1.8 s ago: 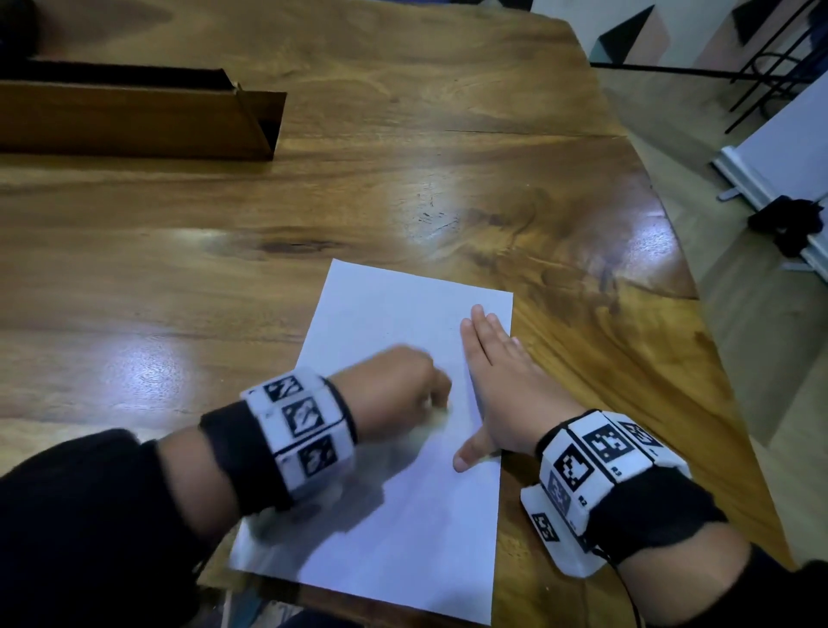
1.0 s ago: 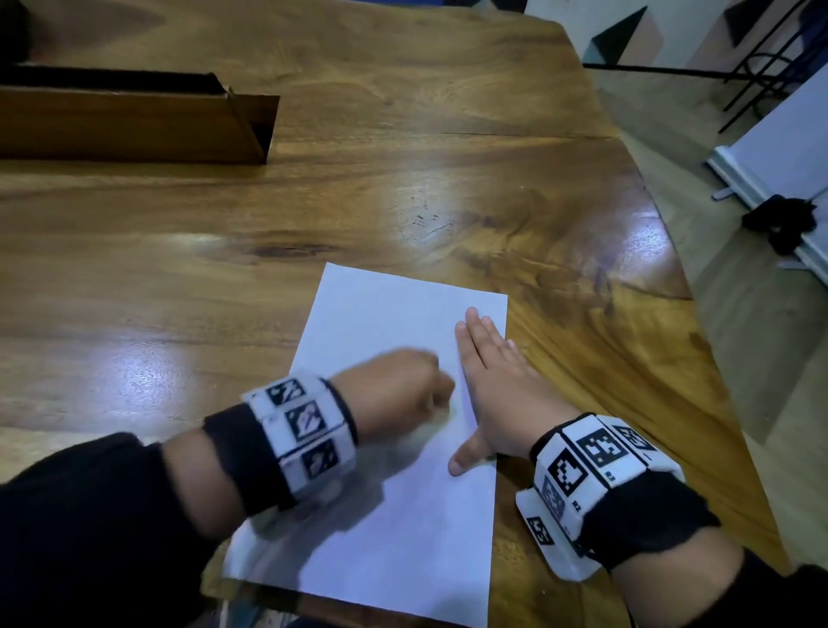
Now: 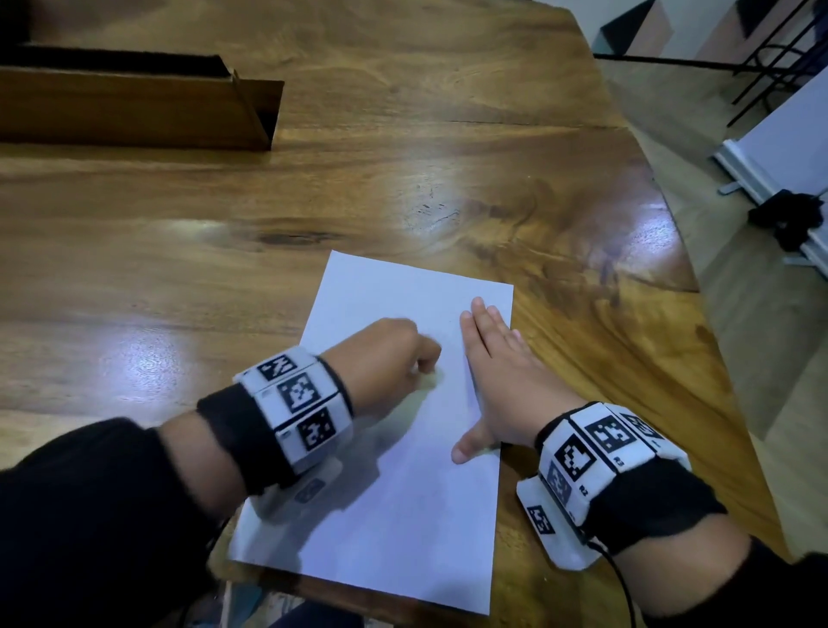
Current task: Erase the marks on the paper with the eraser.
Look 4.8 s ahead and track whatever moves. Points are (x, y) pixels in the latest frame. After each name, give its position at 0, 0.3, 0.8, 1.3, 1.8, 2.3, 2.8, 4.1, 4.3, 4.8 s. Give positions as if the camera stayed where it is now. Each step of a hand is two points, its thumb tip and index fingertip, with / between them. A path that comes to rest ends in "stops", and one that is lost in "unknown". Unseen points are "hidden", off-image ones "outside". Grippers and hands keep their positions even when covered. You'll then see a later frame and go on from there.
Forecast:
small white eraser: (426, 378) (429, 375) (395, 456) (417, 390) (400, 416) (412, 345) (400, 378) (375, 403) (392, 361) (393, 345)
left hand: (429, 368)/(427, 368) (433, 368)/(436, 363) (410, 450)/(402, 450) (420, 384)/(420, 383) (410, 408)/(412, 403) (406, 336)/(416, 338) (395, 365)/(394, 373) (385, 398)/(379, 397) (393, 355)/(399, 355) (390, 329)/(397, 332)
right hand: (445, 459)/(465, 306) (445, 459)/(465, 306) (428, 461)/(450, 311) (422, 461)/(448, 313) (423, 461)/(449, 313) (422, 461)/(450, 313) (421, 461)/(449, 313) (396, 450)/(417, 310) stops

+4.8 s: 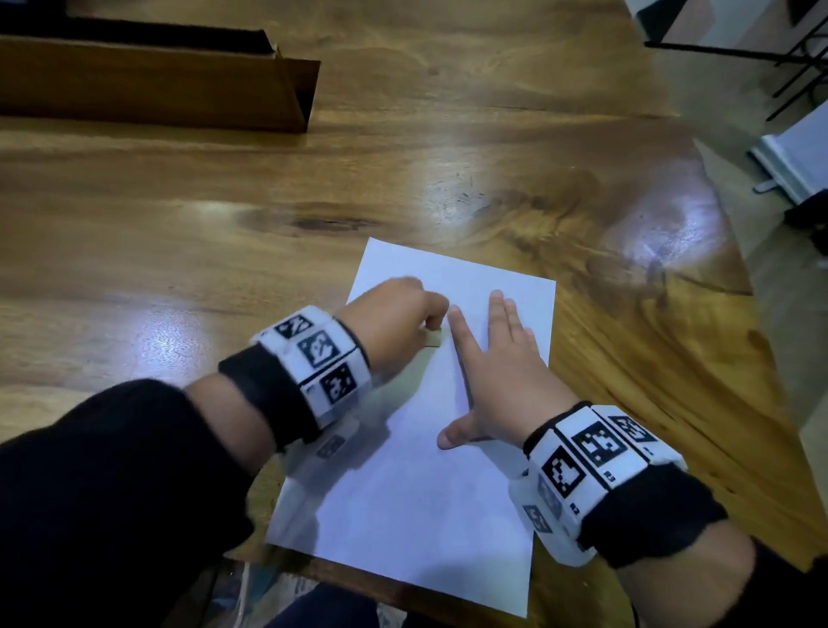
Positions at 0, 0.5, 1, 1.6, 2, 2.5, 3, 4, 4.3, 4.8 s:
small white eraser: (432, 338) (420, 372) (406, 385) (392, 413) (405, 357) (414, 348) (401, 340) (371, 408) (364, 380) (363, 400)
left hand: (431, 322)/(436, 325) (425, 361)/(418, 364) (415, 374)/(406, 380) (405, 403)/(392, 402) (410, 348)/(413, 340) (411, 339)/(424, 338) (395, 331)/(404, 331) (379, 398)/(377, 400) (379, 380)/(374, 369) (369, 385)/(368, 387)
right hand: (432, 444)/(456, 302) (433, 446)/(455, 303) (432, 446)/(456, 303) (432, 445)/(455, 302) (426, 448)/(435, 303) (417, 448)/(433, 304) (416, 447)/(432, 303) (418, 449)/(434, 303) (388, 426)/(405, 303) (389, 424)/(405, 304)

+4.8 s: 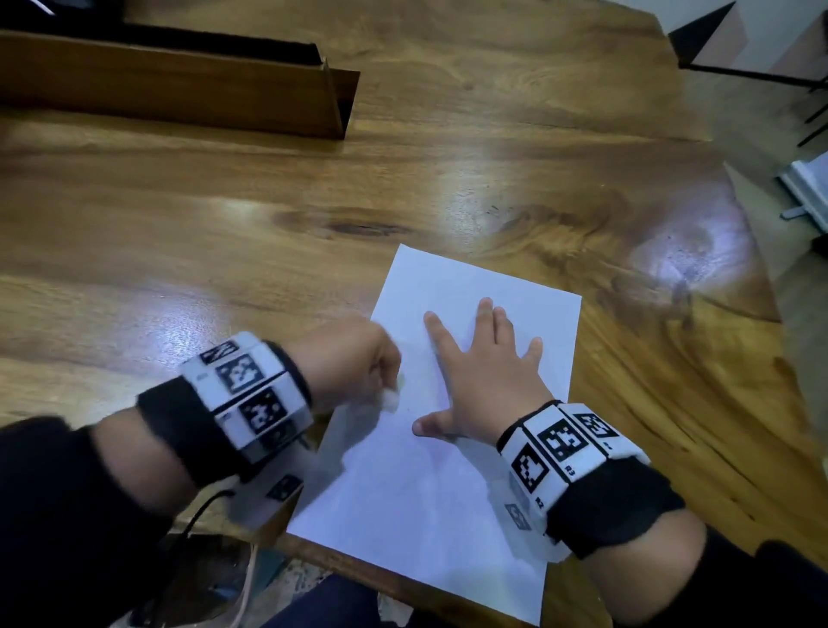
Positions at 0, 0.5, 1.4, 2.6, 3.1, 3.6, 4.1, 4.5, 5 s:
small white eraser: (388, 400) (393, 332) (410, 345) (400, 382) (430, 331) (405, 371) (370, 427) (367, 410) (351, 440)
white sheet of paper: (452, 418) (452, 418) (451, 417) (452, 379) stops
left hand: (395, 387)/(394, 388) (400, 329)/(397, 326) (418, 338)/(413, 342) (408, 376)/(410, 363) (433, 323)/(436, 314) (409, 365)/(402, 365) (385, 422)/(366, 424) (377, 407)/(364, 410) (365, 440)/(350, 436)
right hand: (411, 426)/(432, 310) (412, 427)/(433, 309) (411, 426)/(432, 310) (443, 412)/(465, 285) (423, 428)/(449, 296) (417, 433)/(426, 306) (416, 433)/(427, 306) (416, 433)/(423, 308) (417, 434)/(411, 316)

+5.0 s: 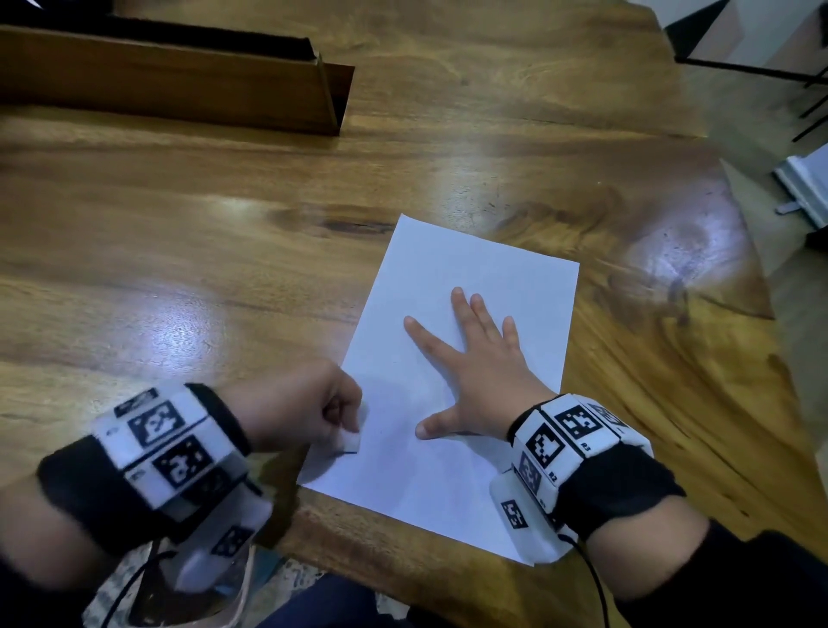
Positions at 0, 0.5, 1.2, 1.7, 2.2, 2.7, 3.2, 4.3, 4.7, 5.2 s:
small white eraser: (348, 440) (357, 432) (366, 443) (385, 451) (394, 444) (428, 348) (420, 415) (434, 373) (440, 386) (452, 369)
left hand: (361, 440)/(347, 437) (369, 429)/(361, 425) (380, 441)/(358, 445) (400, 452)/(378, 451) (384, 458)/(365, 455) (437, 343)/(431, 341) (430, 415)/(409, 417) (444, 368)/(437, 364) (447, 379)/(449, 376) (459, 353)/(462, 352)
right hand: (414, 433)/(407, 314) (412, 432)/(408, 313) (412, 434)/(408, 313) (414, 433)/(409, 313) (414, 435)/(412, 310) (467, 426)/(449, 303) stops

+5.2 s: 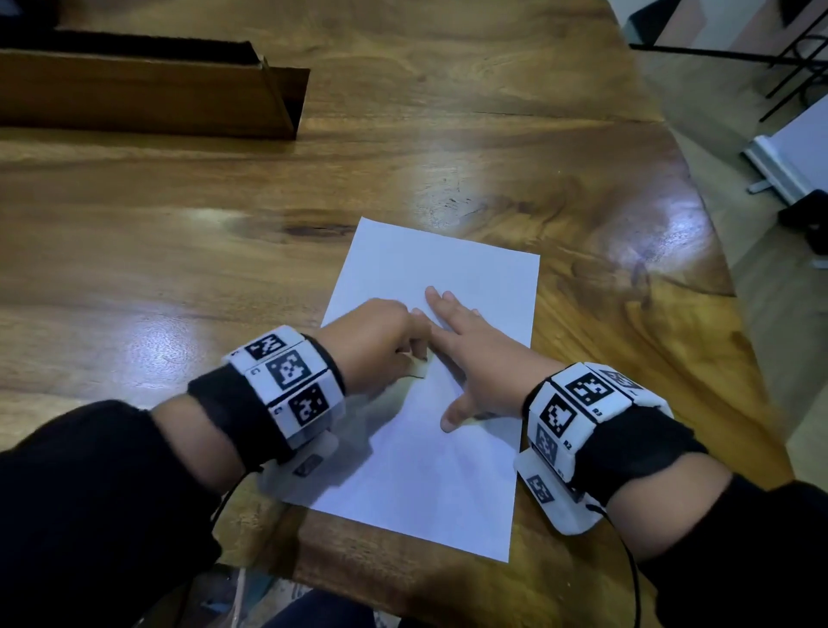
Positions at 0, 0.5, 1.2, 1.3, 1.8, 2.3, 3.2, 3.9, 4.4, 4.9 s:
small white eraser: (417, 368) (407, 358) (407, 448) (412, 378) (400, 461) (405, 383) (421, 368) (392, 386) (389, 449) (377, 457)
white sheet of paper: (419, 374) (417, 374) (419, 374) (419, 374) (417, 376) (403, 371) (403, 371) (403, 370) stops
left hand: (422, 351)/(426, 350) (413, 347)/(411, 350) (412, 430)/(411, 431) (415, 363)/(417, 364) (414, 463)/(412, 458) (413, 383)/(412, 372) (425, 361)/(430, 359) (401, 385)/(396, 373) (410, 448)/(382, 451) (395, 446)/(383, 445)
right hand: (436, 423)/(409, 302) (434, 426)/(410, 303) (436, 424)/(413, 303) (436, 423)/(412, 302) (439, 422)/(443, 296) (428, 440)/(437, 304) (427, 437)/(436, 305) (432, 474)/(458, 326) stops

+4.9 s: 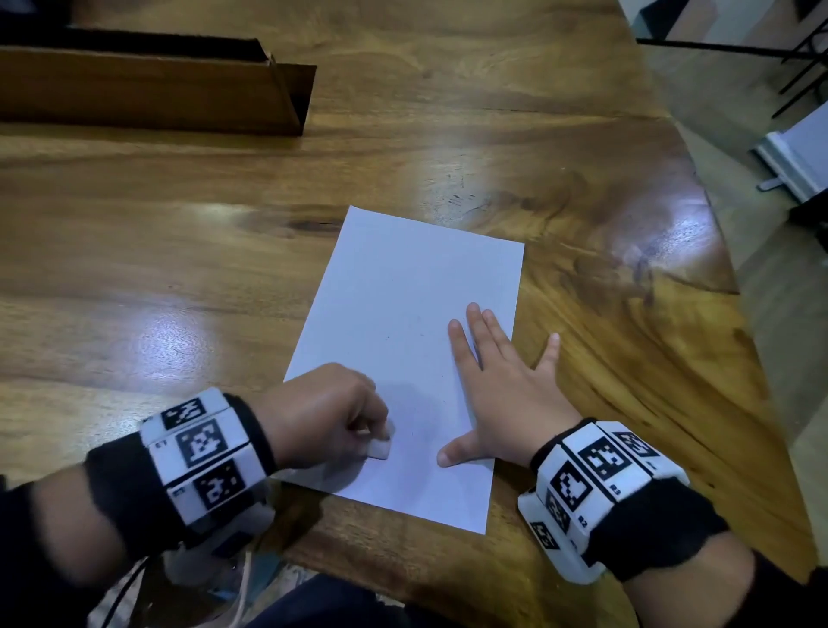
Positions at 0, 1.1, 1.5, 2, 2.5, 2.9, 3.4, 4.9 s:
small white eraser: (379, 447) (420, 435) (414, 445) (390, 454) (427, 411) (407, 469) (419, 382) (447, 431)
left hand: (396, 436)/(385, 435) (430, 429)/(412, 434) (424, 438)/(409, 442) (396, 439)/(398, 444) (431, 399)/(435, 399) (422, 455)/(430, 457) (433, 380)/(429, 367) (459, 418)/(437, 427)
right hand: (432, 464)/(457, 321) (432, 462)/(457, 320) (432, 463)/(457, 321) (432, 463)/(457, 320) (432, 462)/(458, 319) (432, 462)/(457, 316) (439, 464)/(471, 313) (447, 476)/(481, 319)

